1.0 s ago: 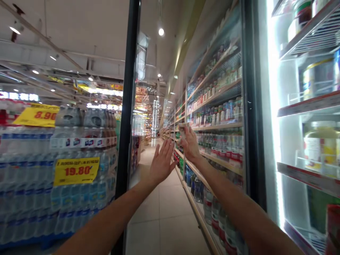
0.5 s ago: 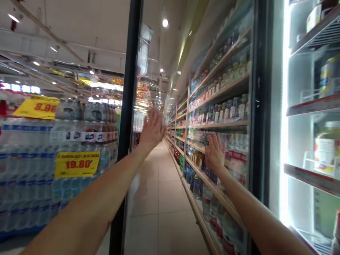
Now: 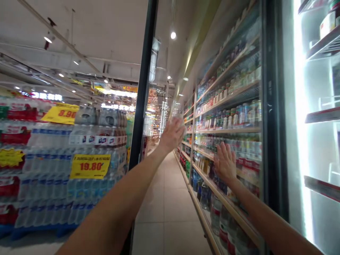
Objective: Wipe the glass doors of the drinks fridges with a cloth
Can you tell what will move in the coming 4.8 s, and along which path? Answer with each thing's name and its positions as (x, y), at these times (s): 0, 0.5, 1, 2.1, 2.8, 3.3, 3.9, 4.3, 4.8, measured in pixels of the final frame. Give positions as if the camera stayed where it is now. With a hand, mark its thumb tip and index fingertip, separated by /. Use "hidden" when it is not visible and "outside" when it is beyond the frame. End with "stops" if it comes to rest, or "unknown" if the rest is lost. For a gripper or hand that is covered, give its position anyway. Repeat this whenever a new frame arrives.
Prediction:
small whitish cloth: (177, 125) (195, 127) (170, 116) (181, 166) (162, 182) (168, 151) (180, 143) (183, 136) (190, 150)
left hand: (185, 136)/(186, 129) (201, 140)/(204, 133) (182, 123)/(183, 115) (179, 171)/(186, 166) (159, 194)/(168, 186) (169, 167)/(175, 158) (180, 150)/(186, 143) (185, 145)/(189, 138) (190, 156)/(195, 151)
right hand: (215, 157)/(219, 145) (220, 160)/(219, 148) (221, 161)/(219, 148) (207, 161)/(203, 150) (204, 161)/(201, 150) (205, 164)/(201, 152) stops

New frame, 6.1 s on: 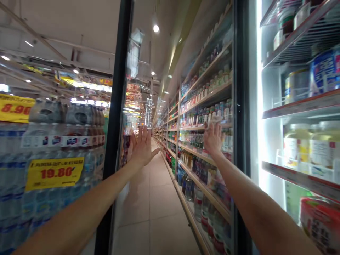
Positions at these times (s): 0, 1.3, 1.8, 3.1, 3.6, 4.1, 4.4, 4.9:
small whitish cloth: (214, 126) (181, 147) (205, 154) (207, 168) (186, 180) (187, 191) (215, 188) (232, 182)
left hand: (160, 147)/(150, 129) (167, 166)/(161, 148) (167, 166)/(162, 150) (168, 182)/(165, 165) (171, 193)/(168, 175) (171, 199)/(169, 182) (171, 202)/(169, 184) (171, 203)/(170, 186)
right hand: (205, 132)/(210, 123) (183, 158)/(178, 148) (204, 164)/(201, 154) (202, 182)/(200, 171) (188, 192)/(184, 180) (191, 204)/(184, 193) (209, 198)/(212, 185) (222, 190)/(227, 179)

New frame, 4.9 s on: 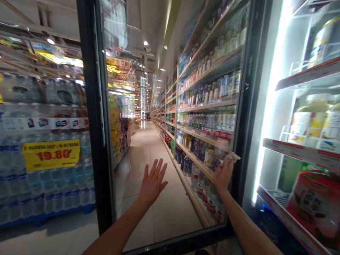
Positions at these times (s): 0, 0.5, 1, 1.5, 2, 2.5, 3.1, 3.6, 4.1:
small whitish cloth: (229, 160) (218, 157) (190, 157) (178, 159) (192, 148) (217, 129) (236, 112) (226, 89) (216, 89)
left hand: (168, 180)/(167, 165) (168, 181)/(167, 165) (167, 181)/(166, 165) (166, 181)/(166, 165) (165, 181)/(164, 165) (152, 140)/(144, 123) (148, 133)/(140, 116) (149, 123)/(140, 107) (140, 122)/(130, 106)
right hand: (219, 167)/(225, 157) (209, 166)/(215, 155) (189, 169)/(187, 157) (185, 165)/(178, 157) (197, 157)/(190, 148) (214, 139)/(211, 128) (226, 118)/(229, 109) (214, 99)/(217, 89) (206, 99)/(209, 89)

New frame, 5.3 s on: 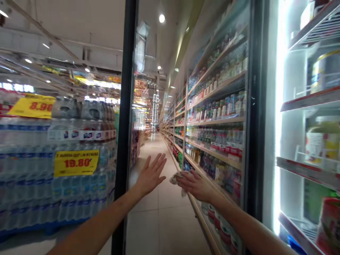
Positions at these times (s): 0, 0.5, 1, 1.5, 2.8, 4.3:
small whitish cloth: (178, 179) (188, 189) (222, 140) (237, 116) (185, 149) (152, 153)
left hand: (165, 173)/(166, 158) (165, 180)/(166, 164) (164, 164)/(163, 150) (162, 138)/(160, 124) (177, 135)/(179, 128) (154, 171)/(159, 159)
right hand: (186, 183)/(176, 181) (199, 193)/(187, 188) (220, 157)/(216, 147) (228, 126)/(229, 117) (199, 135)/(202, 123) (197, 140)/(199, 129)

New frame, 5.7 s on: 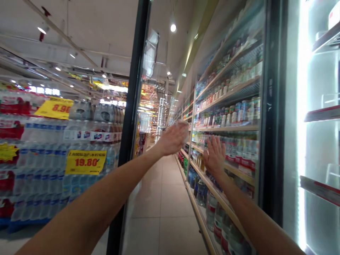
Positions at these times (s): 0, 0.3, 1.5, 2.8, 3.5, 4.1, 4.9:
small whitish cloth: (183, 130) (189, 156) (162, 161) (185, 158) (175, 117) (196, 124) (234, 138)
left hand: (183, 143)/(190, 132) (184, 162)/(194, 154) (158, 172)/(167, 162) (179, 165)/(191, 159) (183, 128)/(183, 115) (170, 144)/(166, 125) (175, 147)/(170, 131)

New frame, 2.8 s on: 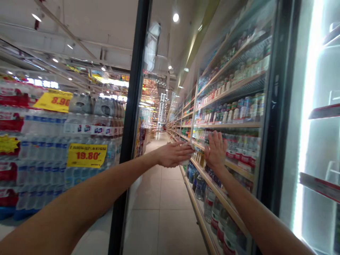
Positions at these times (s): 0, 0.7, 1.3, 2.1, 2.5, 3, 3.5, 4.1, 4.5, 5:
small whitish cloth: (185, 153) (177, 112) (198, 119) (236, 135) (248, 145) (259, 157) (237, 161) (197, 177) (213, 177) (199, 189)
left hand: (180, 161)/(191, 155) (184, 123)/(185, 111) (171, 139)/(168, 120) (176, 142)/(172, 126) (182, 153)/(178, 137) (181, 153)/(177, 137) (182, 170)/(179, 153) (181, 170)/(178, 154) (181, 180)/(177, 162) (181, 182)/(178, 164)

